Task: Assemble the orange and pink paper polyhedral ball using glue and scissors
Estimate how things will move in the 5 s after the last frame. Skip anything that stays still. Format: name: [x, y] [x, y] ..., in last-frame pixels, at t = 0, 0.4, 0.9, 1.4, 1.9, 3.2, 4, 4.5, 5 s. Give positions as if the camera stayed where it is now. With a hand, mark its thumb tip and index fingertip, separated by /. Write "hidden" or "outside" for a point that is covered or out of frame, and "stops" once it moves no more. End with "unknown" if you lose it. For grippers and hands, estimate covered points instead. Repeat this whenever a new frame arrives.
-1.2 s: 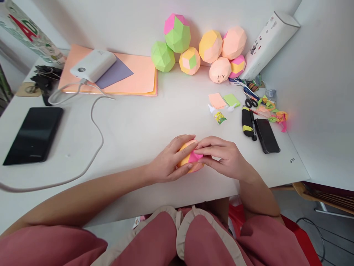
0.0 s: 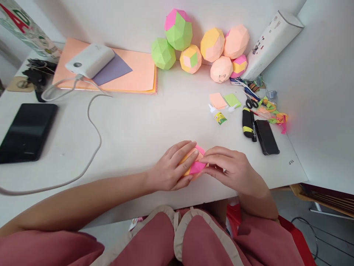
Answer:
orange and pink paper polyhedral ball: [193, 160] [193, 162] [193, 163] [194, 164] [193, 162] [192, 152] [195, 156] [192, 159] [191, 155]
left hand: [192, 178]/[201, 153] [192, 184]/[202, 159] [194, 186]/[203, 161] [194, 186]/[202, 162] [193, 182]/[202, 161] [188, 156]/[197, 146] [186, 152]/[189, 150] [185, 152]/[189, 150] [184, 148]/[189, 145]
right hand: [203, 169]/[199, 165] [207, 168]/[201, 173] [205, 170]/[201, 172] [206, 168]/[204, 175] [203, 167]/[203, 172] [200, 156]/[191, 156] [216, 147]/[208, 148] [291, 93]/[277, 106] unknown

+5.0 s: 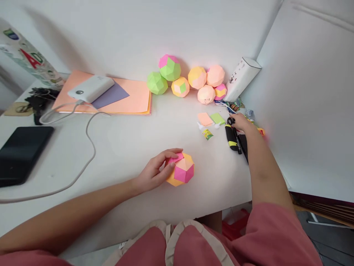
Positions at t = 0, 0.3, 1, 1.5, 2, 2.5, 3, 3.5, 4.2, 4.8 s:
orange and pink paper polyhedral ball: [180, 168] [179, 168] [179, 169] [179, 169] [179, 172] [179, 175] [182, 178] [182, 181] [181, 184] [181, 185]
black-handled scissors: [236, 117] [238, 116] [207, 152] [209, 149] [206, 153] [201, 151] [199, 156] [199, 162] [200, 165] [203, 168]
left hand: [174, 163]/[179, 160] [174, 163]/[179, 160] [173, 161]/[178, 158] [173, 160]/[180, 158] [173, 164]/[181, 160] [174, 165]/[183, 161] [173, 167]/[185, 163] [181, 187]/[187, 164] [182, 189]/[188, 167] [182, 192]/[189, 169]

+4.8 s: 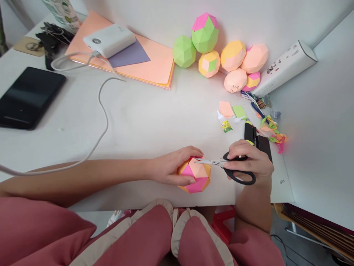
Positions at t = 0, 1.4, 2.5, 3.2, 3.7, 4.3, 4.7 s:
orange and pink paper polyhedral ball: [194, 174] [195, 176] [195, 166] [195, 156] stops
black-handled scissors: [226, 165] [224, 183] [229, 148] [217, 140] stops
left hand: [194, 182]/[206, 160] [195, 190]/[208, 162] [193, 182]/[207, 154] [194, 176]/[205, 151] [193, 173]/[205, 151] [193, 174]/[206, 152] [192, 170]/[204, 156]
right hand: [232, 173]/[223, 166] [229, 186]/[219, 184] [233, 151]/[227, 148] [198, 165]/[197, 139] [198, 163]/[199, 137] stops

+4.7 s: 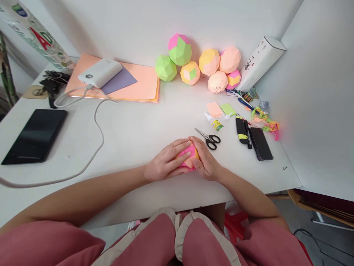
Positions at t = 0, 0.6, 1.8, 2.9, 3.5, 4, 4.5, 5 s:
left hand: [187, 171]/[194, 155] [188, 171]/[191, 160] [186, 171]/[193, 163] [189, 170]/[187, 139] [188, 171]/[189, 143] [188, 171]/[191, 146] stops

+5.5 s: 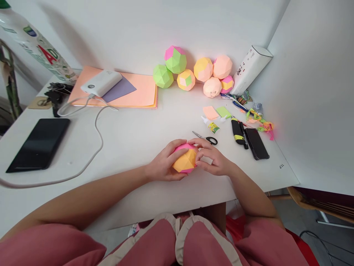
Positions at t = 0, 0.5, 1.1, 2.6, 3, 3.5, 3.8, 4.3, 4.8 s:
orange and pink paper polyhedral ball: [185, 158] [185, 158] [183, 157] [183, 168] stops
left hand: [186, 173]/[190, 149] [186, 172]/[189, 149] [186, 174]/[188, 147] [187, 166]/[191, 154] [188, 162]/[191, 154] stops

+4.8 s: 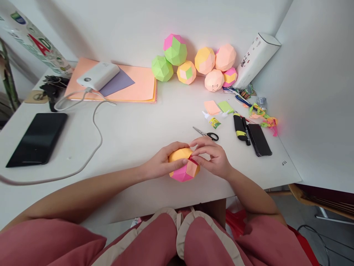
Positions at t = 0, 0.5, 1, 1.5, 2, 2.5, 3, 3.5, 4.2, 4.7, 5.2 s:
orange and pink paper polyhedral ball: [184, 164] [184, 164] [182, 156] [184, 158] [183, 155] [181, 153] [182, 155] [182, 158] stops
left hand: [189, 159]/[191, 149] [188, 160]/[191, 149] [183, 161]/[193, 146] [188, 179]/[195, 156] [177, 158]/[190, 149] [180, 155]/[186, 137] [186, 169]/[188, 144] [187, 173]/[188, 144] [186, 176]/[191, 149] stops
right hand: [193, 157]/[192, 158] [194, 155]/[192, 154] [189, 153]/[185, 137] [187, 157]/[183, 138] [192, 145]/[185, 139] [188, 159]/[183, 138] [186, 162]/[182, 143] [190, 159]/[183, 145] [195, 146]/[190, 149] [194, 150]/[192, 153] [193, 150]/[191, 152]

